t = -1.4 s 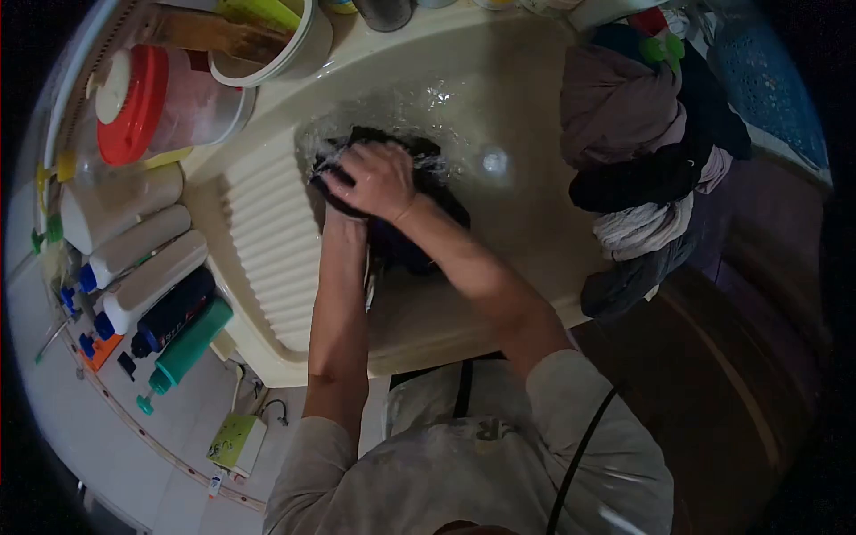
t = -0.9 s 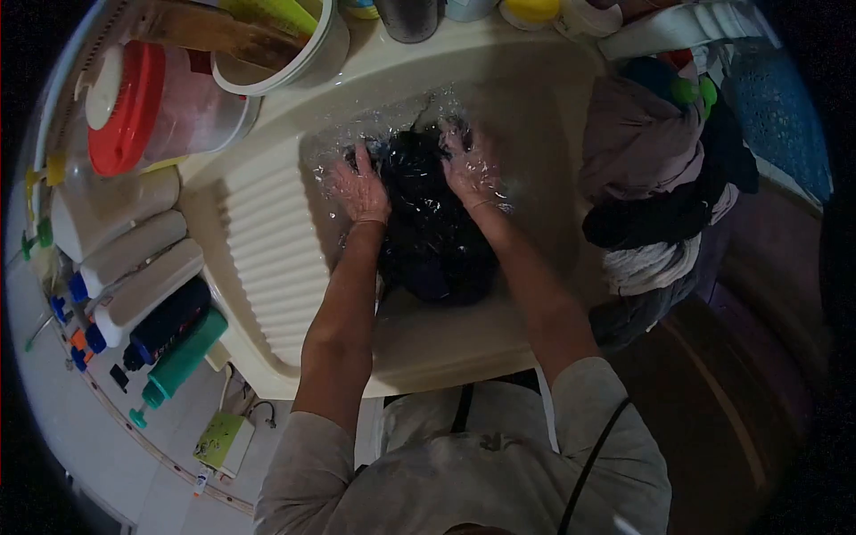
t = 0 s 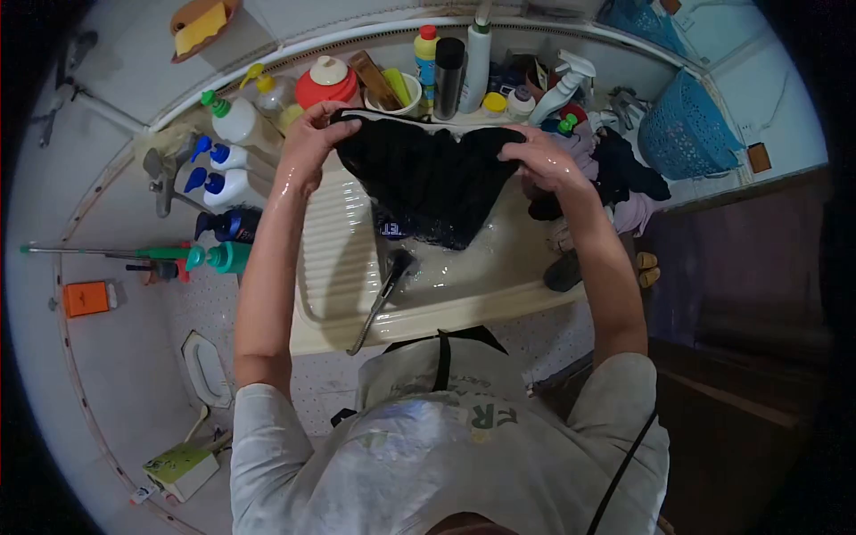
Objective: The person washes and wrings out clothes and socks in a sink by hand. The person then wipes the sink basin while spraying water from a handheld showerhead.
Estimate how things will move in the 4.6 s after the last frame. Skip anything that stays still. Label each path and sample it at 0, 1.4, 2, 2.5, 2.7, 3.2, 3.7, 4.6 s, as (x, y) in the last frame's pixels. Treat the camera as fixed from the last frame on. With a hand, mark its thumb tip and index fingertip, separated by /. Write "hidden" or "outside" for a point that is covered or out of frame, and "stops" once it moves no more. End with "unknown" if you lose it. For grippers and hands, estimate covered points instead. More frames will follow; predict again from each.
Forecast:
black and purple basketball shorts: (425, 174) (542, 126) (443, 236) (441, 223) (454, 211) (472, 218) (451, 219) (438, 206)
left hand: (357, 126)/(351, 108) (377, 183)/(377, 166) (426, 237)/(431, 236) (409, 207)/(438, 193) (414, 209)/(468, 186) (451, 244)/(480, 247) (431, 207)/(443, 211) (453, 244)/(436, 208)
right hand: (498, 154)/(493, 132) (715, 79)/(704, 61) (449, 230)/(447, 199) (466, 252)/(432, 229) (473, 242)/(460, 202) (462, 182)/(450, 155) (472, 193)/(453, 185) (429, 192)/(451, 160)

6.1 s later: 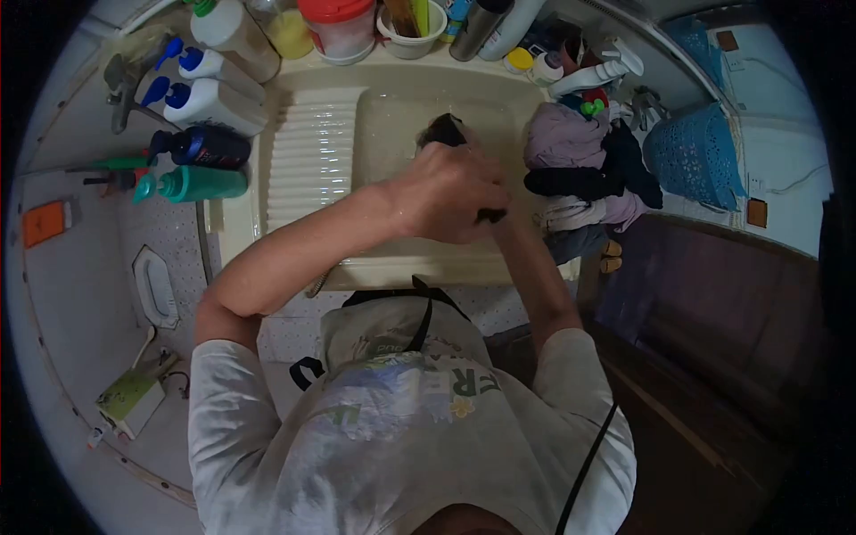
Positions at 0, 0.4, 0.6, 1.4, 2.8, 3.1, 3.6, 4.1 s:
black and purple basketball shorts: (452, 147) (427, 178) (424, 193) (584, 229) stops
bunch of light-colored socks: (570, 213) (570, 213) (570, 213) hidden (609, 169) (402, 167) (408, 157) (371, 162)
left hand: (482, 211)/(490, 201) (459, 242)/(458, 240) (448, 250)/(450, 246) (565, 190)/(553, 190) (469, 167)/(484, 181) (391, 149)/(385, 148) (389, 156)/(375, 150) (356, 135)/(371, 135)
right hand: (447, 130)/(433, 129) (412, 140)/(409, 138) (407, 156)/(404, 151) (601, 253)/(604, 246) (644, 153)/(634, 142) (467, 157)/(468, 155) (421, 157)/(435, 152) (376, 137)/(368, 130)

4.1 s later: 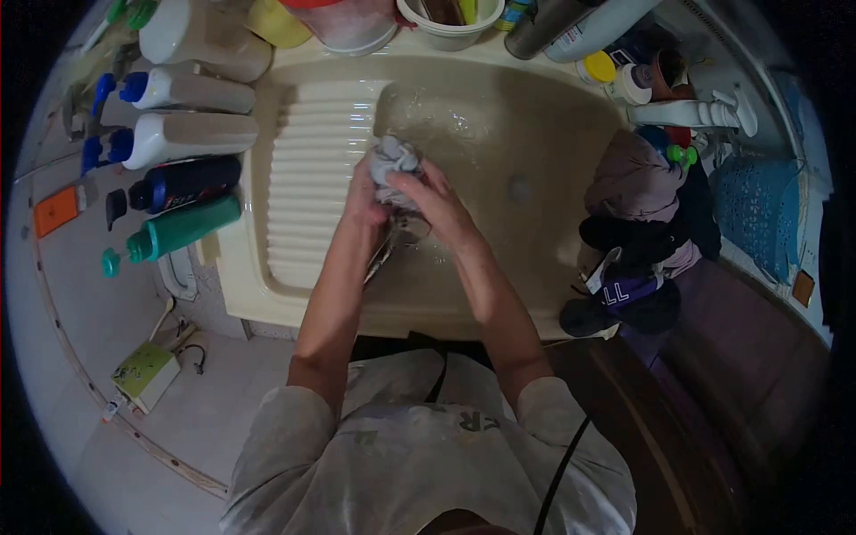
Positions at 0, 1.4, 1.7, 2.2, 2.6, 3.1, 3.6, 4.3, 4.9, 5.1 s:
bunch of light-colored socks: (396, 174) (314, 219) (312, 144) (314, 167) (315, 142) (316, 149) (356, 152) (451, 183) (473, 170) (440, 181)
left hand: (373, 149)/(394, 148) (321, 202)/(321, 193) (315, 136)/(308, 136) (314, 152)/(310, 155) (315, 132)/(304, 132) (310, 134)/(306, 138) (335, 118)/(344, 139) (436, 148)/(452, 154) (427, 137)/(440, 143) (415, 137)/(446, 149)
right hand: (393, 174)/(384, 157) (311, 199)/(319, 199) (315, 124)/(323, 125) (314, 146)/(324, 150) (308, 118)/(319, 123) (307, 129)/(317, 130) (376, 104)/(369, 124) (444, 171)/(450, 164) (509, 145)/(518, 136) (437, 163)/(433, 157)

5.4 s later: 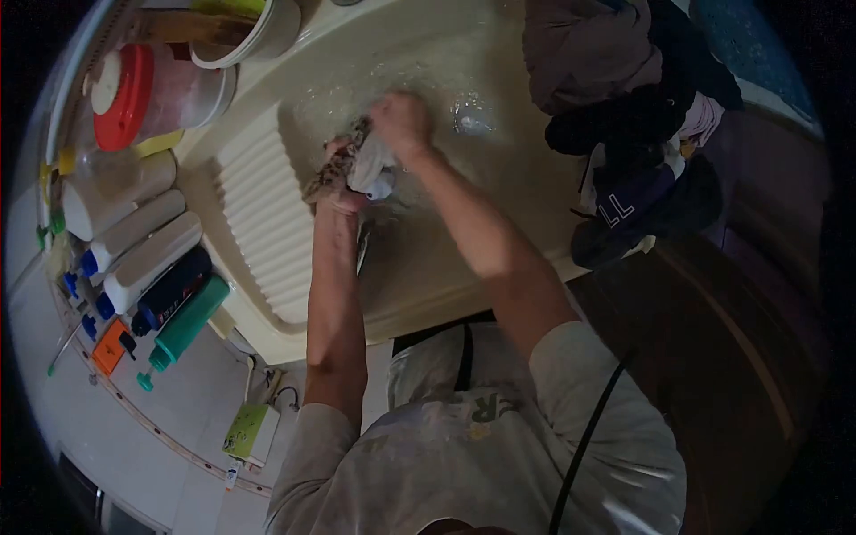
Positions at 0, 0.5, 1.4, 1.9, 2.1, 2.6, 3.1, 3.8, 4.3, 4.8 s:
bunch of light-colored socks: (356, 163) (392, 164) (398, 169) (403, 169) (397, 173) (348, 182) (331, 170) (322, 167) (312, 164) (337, 156)
left hand: (341, 134)/(363, 125) (352, 156)/(342, 139) (362, 156)/(344, 143) (362, 155)/(347, 136) (366, 155)/(352, 137) (265, 156)/(263, 145) (215, 248)/(206, 235) (241, 252)/(234, 236) (253, 242)/(244, 227) (328, 202)/(359, 194)
right hand: (374, 123)/(384, 126) (420, 142)/(424, 141) (475, 152)/(476, 150) (491, 170)/(498, 155) (471, 152)/(484, 139) (474, 133)/(476, 129) (355, 96)/(355, 95) (330, 125)/(338, 107) (293, 125)/(302, 114) (346, 160)/(354, 147)

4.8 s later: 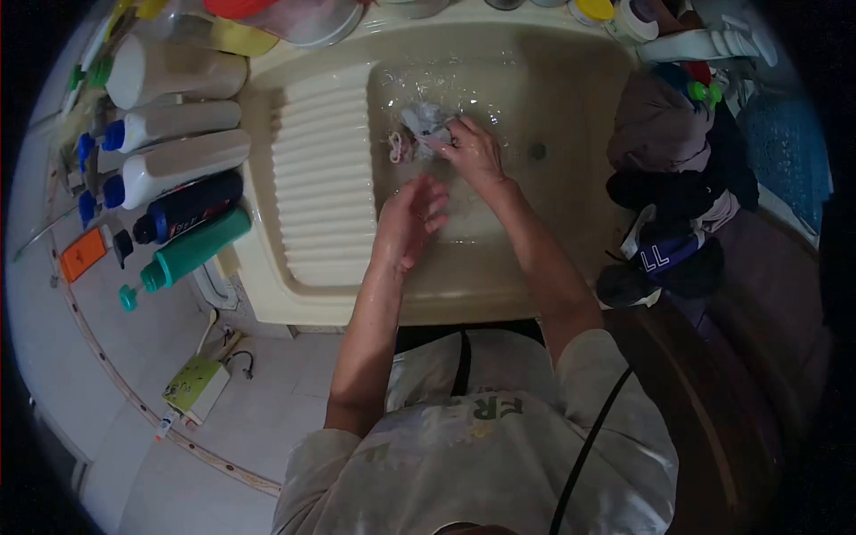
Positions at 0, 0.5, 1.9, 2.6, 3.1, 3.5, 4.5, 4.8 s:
bunch of light-colored socks: (423, 134) (436, 235) (475, 247) (477, 209) (376, 286) (438, 372) (462, 248) (462, 240)
left hand: (409, 172)/(430, 177) (397, 199)/(483, 206) (484, 269)/(508, 249) (487, 260)/(473, 192) (340, 210)/(375, 188) (444, 394)/(483, 410) (480, 291)/(482, 288) (476, 266)/(482, 259)
right hand: (431, 141)/(441, 132) (415, 309)/(416, 289) (469, 150)/(474, 149) (459, 146)/(474, 147) (369, 319)/(385, 327) (482, 260)/(452, 284) (411, 239)/(445, 242) (419, 226)/(442, 233)

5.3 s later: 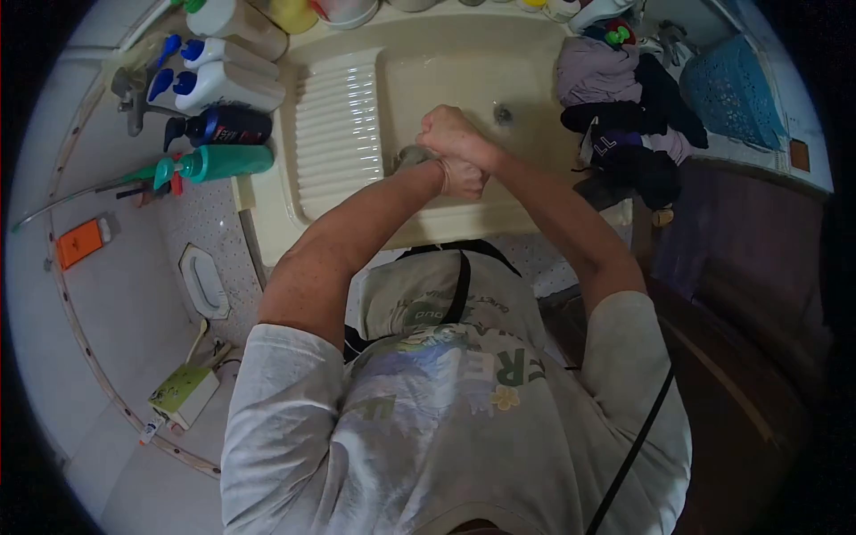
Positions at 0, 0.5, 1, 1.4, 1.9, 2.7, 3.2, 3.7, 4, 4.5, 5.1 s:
bunch of light-colored socks: (452, 155) (454, 141) (484, 154) (724, 156) (691, 80) (683, 71) (644, 49) hidden hidden hidden hidden
left hand: (462, 183)/(463, 179) (442, 94)/(446, 94) (467, 103)/(466, 93) (349, 153)/(349, 150) (382, 143)/(380, 141) (420, 146)/(421, 141) (389, 171)/(390, 166) (393, 177)/(396, 172) (383, 173)/(387, 165) (386, 203)/(380, 183) (364, 222)/(357, 204)
right hand: (421, 137)/(429, 140) (492, 81)/(472, 86) (487, 149)/(478, 122) (726, 161)/(725, 135) (690, 84)/(705, 87) (685, 75)/(694, 71) (630, 64)/(641, 48) (641, 69)/(641, 51) (691, 139)/(685, 107) (476, 174)/(467, 160) (423, 101)/(425, 79)

